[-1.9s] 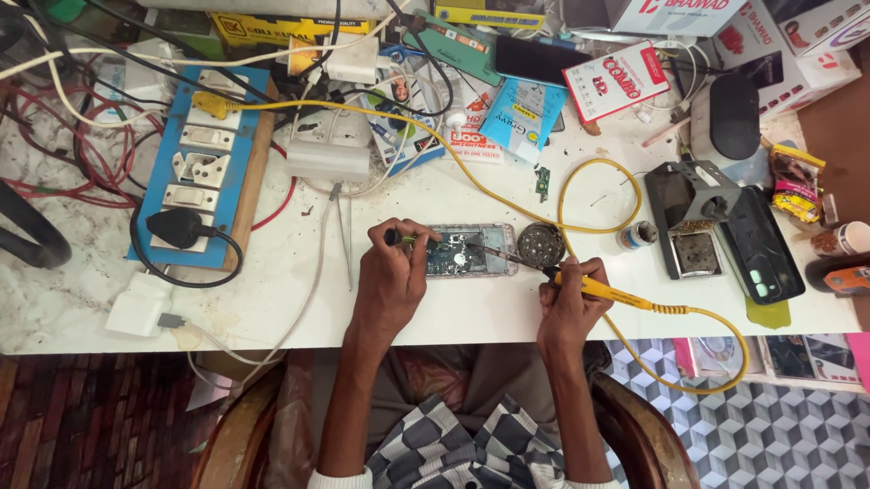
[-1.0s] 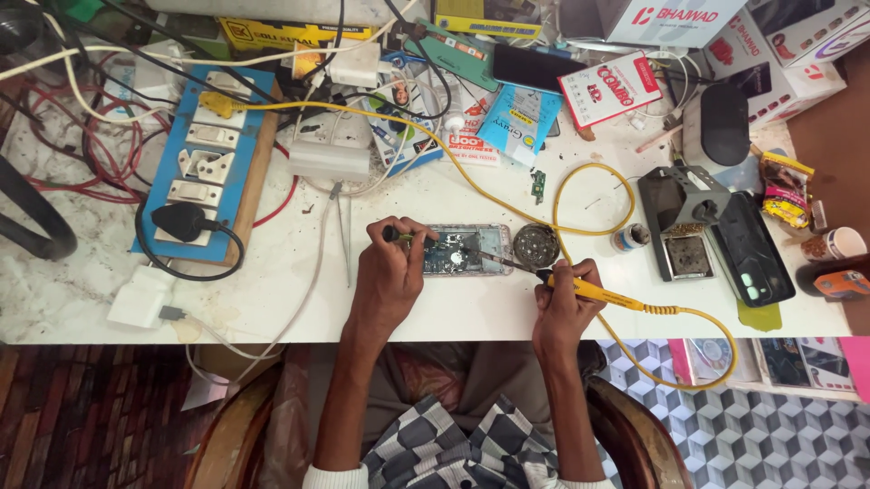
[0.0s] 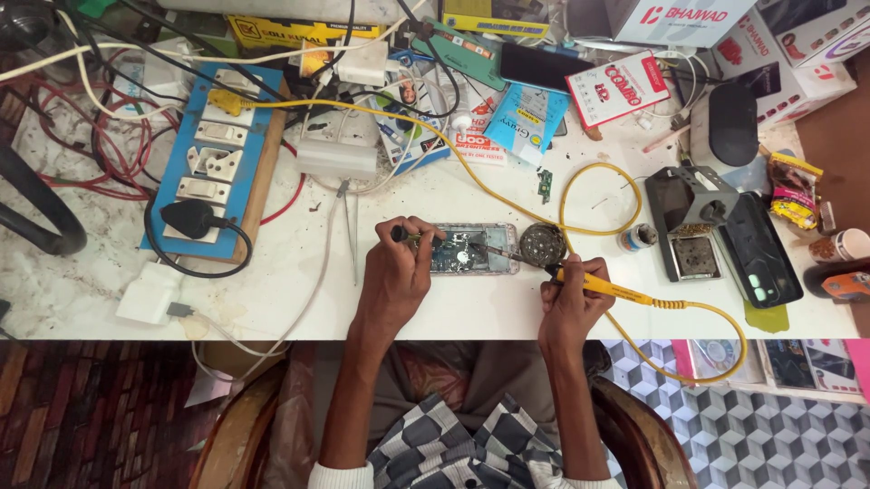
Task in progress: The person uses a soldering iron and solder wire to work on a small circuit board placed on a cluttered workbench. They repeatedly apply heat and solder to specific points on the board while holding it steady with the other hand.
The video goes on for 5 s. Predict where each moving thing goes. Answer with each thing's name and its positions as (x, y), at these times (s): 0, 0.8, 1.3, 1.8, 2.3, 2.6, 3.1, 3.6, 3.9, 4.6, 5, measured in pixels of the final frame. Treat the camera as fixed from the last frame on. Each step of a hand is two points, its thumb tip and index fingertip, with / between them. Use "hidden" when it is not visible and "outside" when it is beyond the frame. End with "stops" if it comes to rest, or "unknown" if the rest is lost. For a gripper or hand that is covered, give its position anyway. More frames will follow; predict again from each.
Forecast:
right hand: (577, 256)/(573, 281) (575, 254)/(571, 280) (579, 252)/(570, 273) (575, 255)/(572, 283) (572, 257)/(572, 284) (578, 257)/(572, 281) (575, 253)/(568, 277) (583, 264)/(577, 271) (600, 260)/(581, 265) (570, 265)/(569, 266) (582, 258)/(588, 274)

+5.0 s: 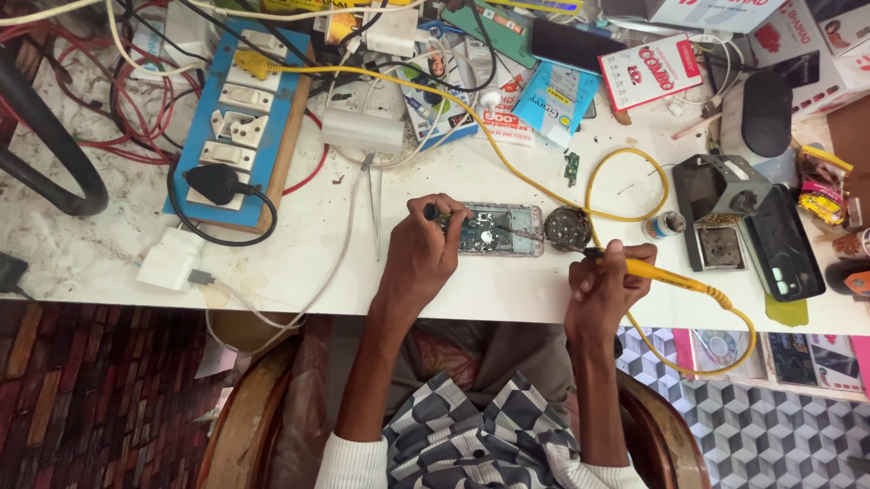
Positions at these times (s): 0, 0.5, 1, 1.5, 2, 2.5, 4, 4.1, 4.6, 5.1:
right hand: (618, 242)/(622, 259) (628, 237)/(608, 245) (624, 236)/(601, 242) stops

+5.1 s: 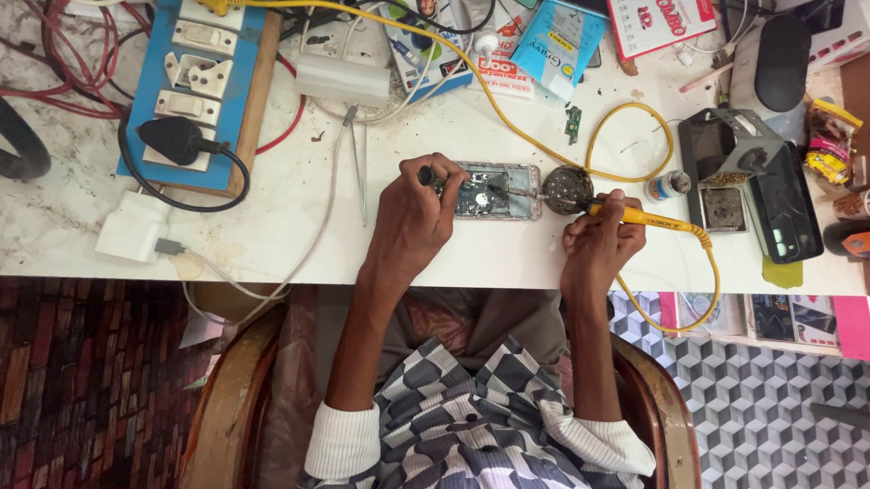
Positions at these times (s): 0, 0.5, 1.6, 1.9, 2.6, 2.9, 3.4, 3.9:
yellow soldering iron: (621, 213) (618, 210) (616, 205) (617, 202) (646, 209) (657, 218) (630, 216) (627, 226)
small dark-handled screwdriver: (432, 179) (434, 180) (434, 180) (433, 178) (444, 172) (457, 152) (433, 150) (439, 158)
left hand: (459, 177)/(433, 170) (460, 178)/(434, 169) (462, 177)/(433, 168) (460, 176)/(434, 166) (461, 173)/(448, 163) (474, 160)/(467, 134) (456, 155)/(438, 130) (473, 142)/(451, 117)
right hand: (622, 192)/(601, 204) (617, 190)/(593, 196) (615, 186)/(594, 194) (615, 186)/(595, 190) (635, 196)/(634, 193) (657, 206)/(646, 203) (643, 196)/(618, 209) (632, 211)/(612, 214)

